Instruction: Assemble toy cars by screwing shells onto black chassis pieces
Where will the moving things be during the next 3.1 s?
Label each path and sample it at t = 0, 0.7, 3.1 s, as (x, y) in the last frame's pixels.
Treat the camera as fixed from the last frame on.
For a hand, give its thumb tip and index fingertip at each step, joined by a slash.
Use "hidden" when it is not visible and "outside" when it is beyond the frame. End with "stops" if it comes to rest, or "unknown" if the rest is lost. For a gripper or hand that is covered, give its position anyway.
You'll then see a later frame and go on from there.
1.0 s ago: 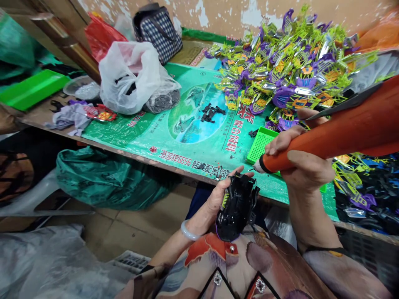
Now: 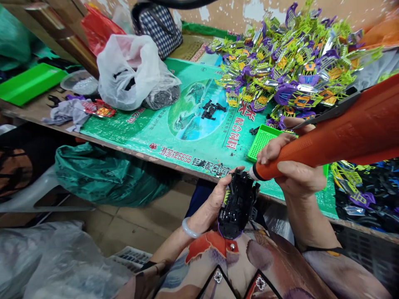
toy car with black chassis and purple-green shell: (236, 205) (237, 209) (240, 193)
orange electric screwdriver: (334, 133) (345, 147) (346, 102)
left hand: (231, 174)/(244, 166) (235, 178)/(245, 170) (234, 159)/(247, 156)
right hand: (277, 165)/(288, 126) (269, 179)/(278, 141) (304, 116)/(313, 112)

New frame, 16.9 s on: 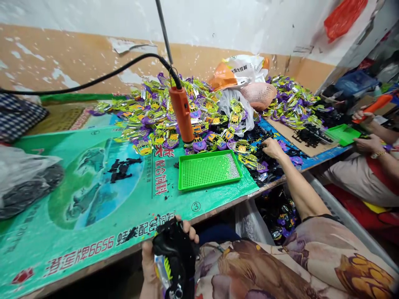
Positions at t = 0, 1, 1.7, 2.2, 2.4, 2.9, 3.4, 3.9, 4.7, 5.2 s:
toy car with black chassis and purple-green shell: (174, 262) (175, 236) (188, 237) (188, 242) (184, 245) (185, 243) (191, 246) (187, 251) (189, 257) (191, 255)
small black plastic spoiler: hidden hidden hidden (181, 208) (168, 213) (169, 213) (180, 213) (180, 221) (180, 229) (181, 227)
left hand: (145, 242)/(177, 219) (163, 214)/(165, 205) (178, 213)/(176, 209) (177, 215)/(176, 214) (173, 218)/(172, 216) (174, 217)/(172, 216) (182, 218)/(177, 220) (188, 223)/(176, 229) (189, 231)/(180, 233) (188, 234)/(180, 233)

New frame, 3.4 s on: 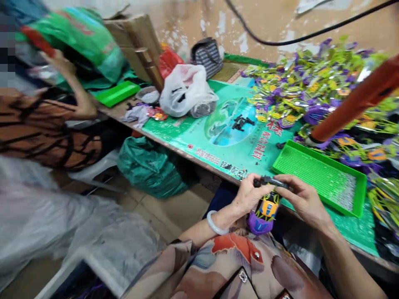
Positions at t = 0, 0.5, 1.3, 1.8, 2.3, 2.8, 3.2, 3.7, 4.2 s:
toy car with black chassis and purple-green shell: (265, 211) (261, 211) (260, 215) (260, 215) (259, 216) (260, 216) (258, 214) (265, 202) (264, 193)
orange electric screwdriver: (357, 101) (357, 101) (357, 101) (357, 101) (357, 101) (357, 101) (357, 101) outside (396, 81)
small black plastic spoiler: (271, 182) (268, 187) (264, 192) (265, 192) (264, 191) (264, 191) (264, 189) (274, 177) (274, 170)
left hand: (271, 187)/(262, 183) (274, 194)/(260, 189) (269, 200)/(259, 194) (267, 201)/(258, 194) (267, 197)/(258, 193) (266, 196)/(258, 192) (266, 195)/(257, 191) (271, 180)/(263, 176) (274, 171)/(266, 170)
right hand: (274, 187)/(273, 182) (276, 195)/(278, 193) (271, 200)/(276, 200) (271, 200)/(277, 198) (271, 198)/(270, 194) (272, 197)/(271, 193) (271, 196)/(272, 195) (338, 102)/(355, 84) (333, 106)/(349, 95)

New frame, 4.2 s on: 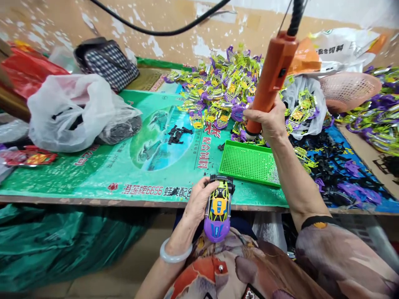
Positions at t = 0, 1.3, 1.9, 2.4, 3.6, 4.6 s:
orange electric screwdriver: (271, 85) (262, 112) (259, 112) (259, 126) (256, 130) (264, 114)
right hand: (243, 109)/(252, 96) (242, 124)/(249, 118) (243, 124)/(251, 119) (235, 150)/(240, 149) (216, 170)/(220, 147) (246, 125)/(255, 120)

